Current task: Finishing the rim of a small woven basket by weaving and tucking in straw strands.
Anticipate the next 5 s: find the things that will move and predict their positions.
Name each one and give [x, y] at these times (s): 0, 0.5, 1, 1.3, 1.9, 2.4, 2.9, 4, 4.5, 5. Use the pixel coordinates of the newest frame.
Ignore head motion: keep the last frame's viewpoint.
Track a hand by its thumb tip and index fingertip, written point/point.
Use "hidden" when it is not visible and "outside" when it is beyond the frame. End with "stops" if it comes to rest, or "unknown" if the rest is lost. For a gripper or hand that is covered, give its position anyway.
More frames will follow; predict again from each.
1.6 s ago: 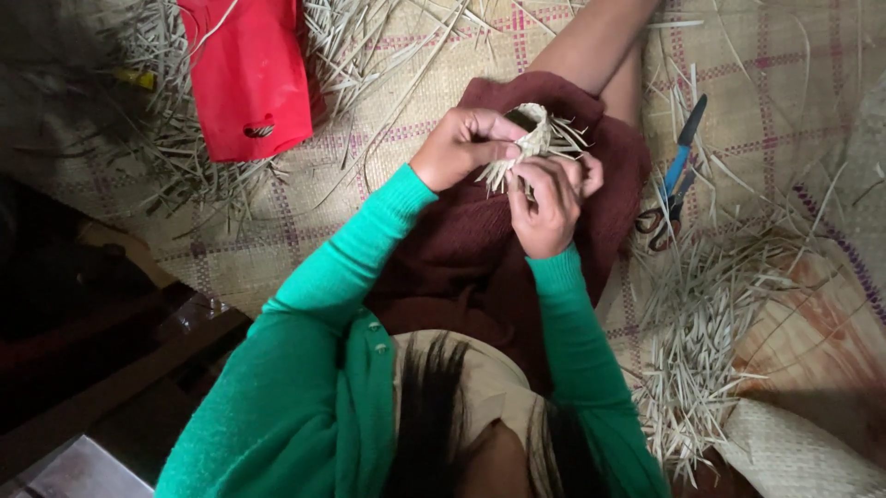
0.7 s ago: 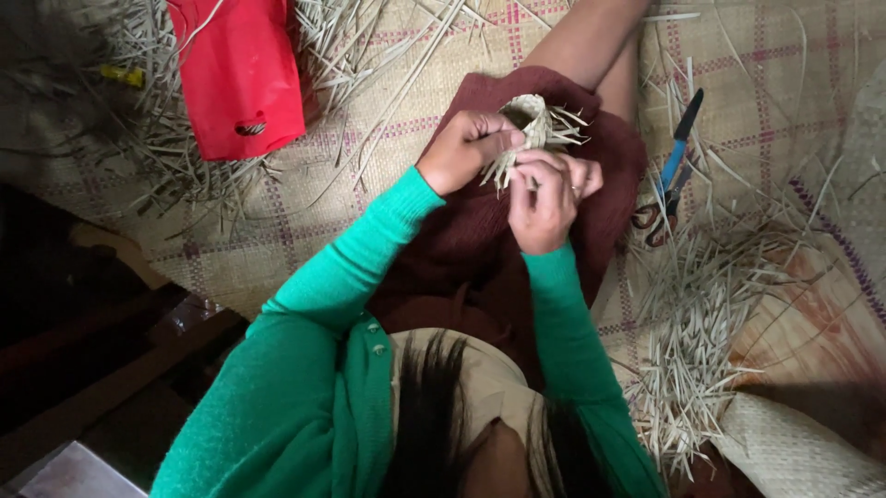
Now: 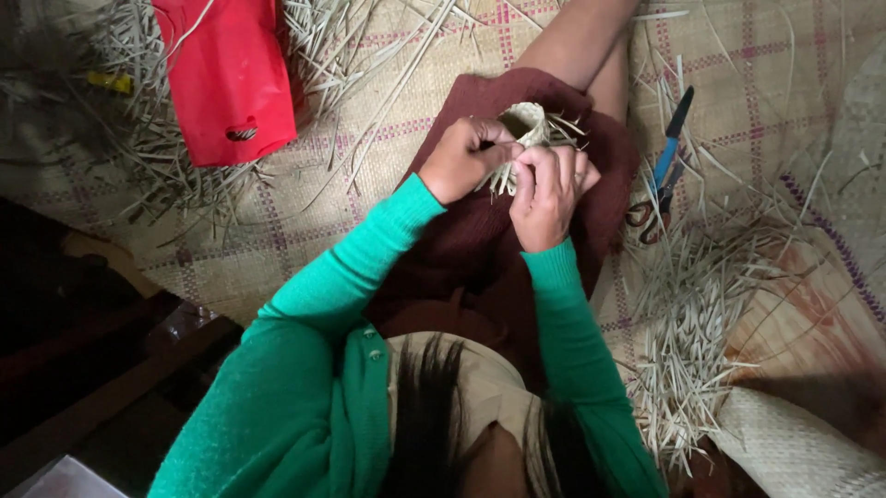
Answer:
left hand: [513, 152]/[513, 157] [515, 153]/[521, 155] [513, 146]/[520, 152] [511, 139]/[517, 151] [508, 133]/[513, 144] [510, 131]/[505, 152] [513, 149]/[514, 151] [514, 148]/[523, 135] [517, 151]/[524, 146] [517, 149]/[517, 144]

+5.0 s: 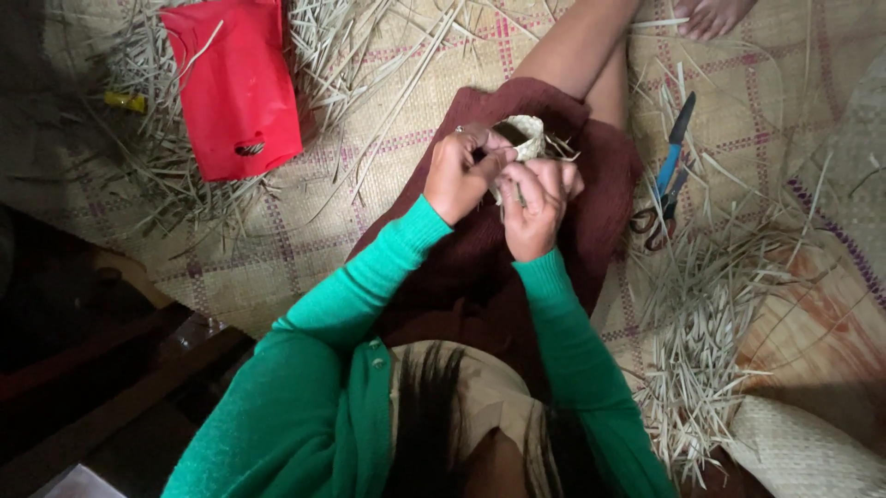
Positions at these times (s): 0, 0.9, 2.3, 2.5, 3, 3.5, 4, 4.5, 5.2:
small woven straw basket: [522, 142] [523, 146] [519, 142] [519, 139] [515, 155] [511, 160] [515, 164] [503, 160] [499, 131]
left hand: [509, 157]/[510, 153] [513, 156]/[523, 129] [509, 158]/[516, 156] [509, 155]/[515, 156] [508, 162]/[511, 162] [506, 170]/[504, 173] [531, 176]/[513, 178] [505, 181]/[489, 185] [484, 144]/[482, 149]
right hand: [492, 172]/[497, 172] [508, 168]/[514, 172] [500, 174]/[503, 173] [504, 173]/[501, 173] [529, 178]/[536, 164] [551, 160]/[547, 152] [534, 171]/[546, 172] [560, 154]/[562, 164] [580, 160]/[579, 175]

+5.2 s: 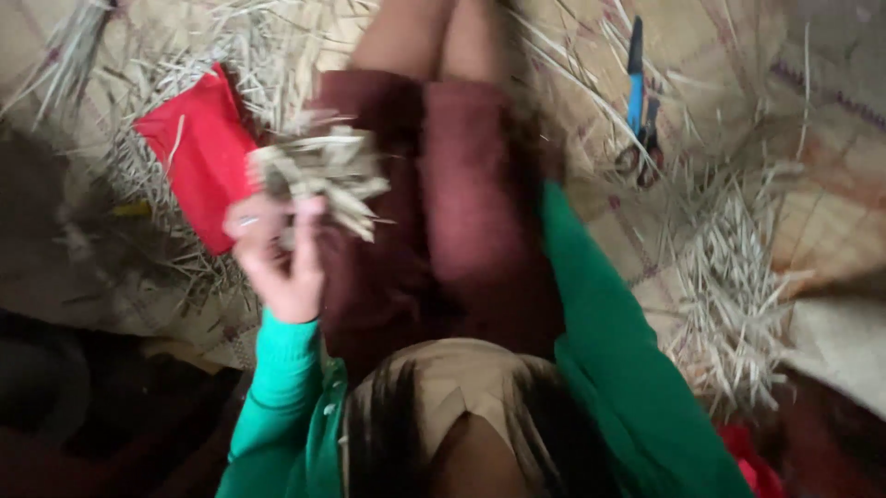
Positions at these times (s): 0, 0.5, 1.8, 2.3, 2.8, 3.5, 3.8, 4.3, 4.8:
small woven straw basket: [321, 180] [407, 193] [422, 189] [387, 186] [390, 198] [374, 200] [387, 194] [401, 192] [359, 147]
dark-handled scissors: [642, 149] [642, 149] [633, 146] [864, 141] outside [288, 28] [305, 26] outside hidden
left hand: [309, 200]/[312, 205] [400, 214]/[402, 194] [408, 193]/[414, 191] [379, 189]/[383, 188] [389, 203]/[391, 205] [384, 201]/[384, 201] [391, 193]/[393, 197] [382, 195]/[386, 182] [376, 171]/[374, 145]
right hand: [520, 117]/[530, 131] [576, 170]/[583, 159] [631, 172]/[684, 147] outside outside [303, 50]/[309, 32] [332, 60]/[347, 55] outside [371, 170]/[369, 155]

